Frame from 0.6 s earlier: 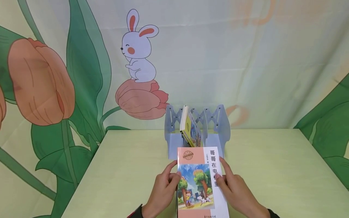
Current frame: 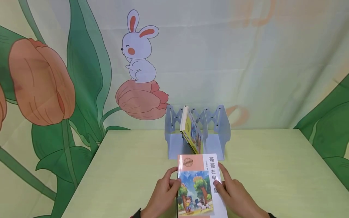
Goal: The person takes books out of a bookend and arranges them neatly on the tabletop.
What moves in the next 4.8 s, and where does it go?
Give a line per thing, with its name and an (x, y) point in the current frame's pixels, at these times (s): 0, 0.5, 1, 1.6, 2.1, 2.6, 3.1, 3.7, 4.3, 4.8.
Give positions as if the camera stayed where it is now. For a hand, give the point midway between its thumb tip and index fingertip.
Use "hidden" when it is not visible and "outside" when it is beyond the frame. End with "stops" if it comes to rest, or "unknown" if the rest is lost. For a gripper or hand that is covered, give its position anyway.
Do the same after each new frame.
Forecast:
pink and white illustrated book: (200, 189) (201, 191) (200, 193) (200, 195) stops
left hand: (176, 165) (177, 167) (177, 170) (177, 173) (177, 175) (177, 176) (177, 176) (175, 172) (177, 166) (178, 154)
right hand: (206, 164) (206, 167) (206, 171) (204, 174) (204, 175) (205, 176) (205, 177) (206, 172) (204, 170) (203, 169)

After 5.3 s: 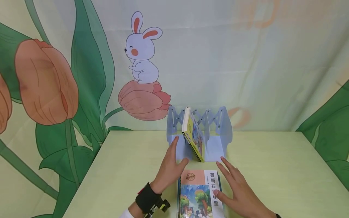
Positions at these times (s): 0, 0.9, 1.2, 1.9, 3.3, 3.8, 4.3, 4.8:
dark Sherlock Holmes book: (190, 141) (190, 141) (190, 141) (189, 139) (187, 133) (185, 130) (183, 127) (182, 125)
left hand: (178, 142) (178, 130) (179, 129) (181, 128) (180, 122) (178, 119) (177, 117) (174, 115)
right hand: (207, 169) (208, 168) (209, 168) (208, 168) (209, 167) (208, 162) (207, 156) unknown

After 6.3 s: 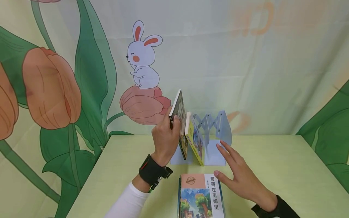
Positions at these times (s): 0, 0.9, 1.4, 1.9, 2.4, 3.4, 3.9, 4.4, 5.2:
dark Sherlock Holmes book: (179, 122) (178, 118) (176, 117) (188, 124) (194, 138) (202, 161) (206, 167) (206, 168) (208, 162)
left hand: (170, 112) (169, 109) (166, 110) (167, 113) (171, 123) (176, 135) (177, 135) (177, 135) (174, 134)

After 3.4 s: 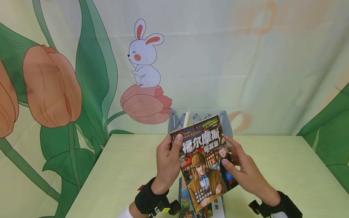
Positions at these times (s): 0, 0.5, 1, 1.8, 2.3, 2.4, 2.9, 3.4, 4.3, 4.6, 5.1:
dark Sherlock Holmes book: (203, 161) (207, 166) (207, 167) (210, 162) (211, 160) (211, 160) (211, 160) (209, 161) (206, 167) (206, 171) (206, 180)
left hand: (178, 135) (179, 134) (178, 135) (175, 133) (178, 145) (178, 147) (181, 148) (179, 148) (177, 151) (176, 153) (178, 160)
right hand: (215, 144) (216, 144) (217, 143) (223, 142) (226, 143) (226, 144) (225, 145) (222, 147) (220, 151) (220, 154) (219, 161)

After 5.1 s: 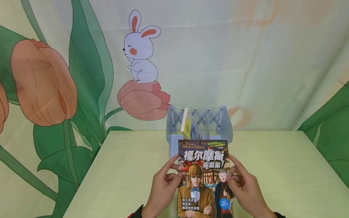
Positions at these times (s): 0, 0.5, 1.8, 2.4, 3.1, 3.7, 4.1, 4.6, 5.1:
dark Sherlock Holmes book: (204, 178) (205, 184) (203, 195) (202, 199) stops
left hand: (176, 158) (177, 163) (176, 174) (176, 179) (176, 180) (173, 169) (178, 166) (182, 159) (181, 144)
right hand: (218, 159) (217, 164) (214, 177) (212, 179) (211, 180) (215, 171) (216, 167) (213, 166) (210, 166)

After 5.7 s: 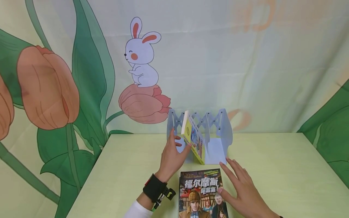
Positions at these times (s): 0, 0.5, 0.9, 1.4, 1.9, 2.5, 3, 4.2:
left hand: (177, 133) (179, 131) (181, 130) (182, 130) (183, 129) stops
right hand: (210, 168) (208, 168) (207, 168) (207, 169) (207, 169) (208, 168) (209, 167) (208, 157)

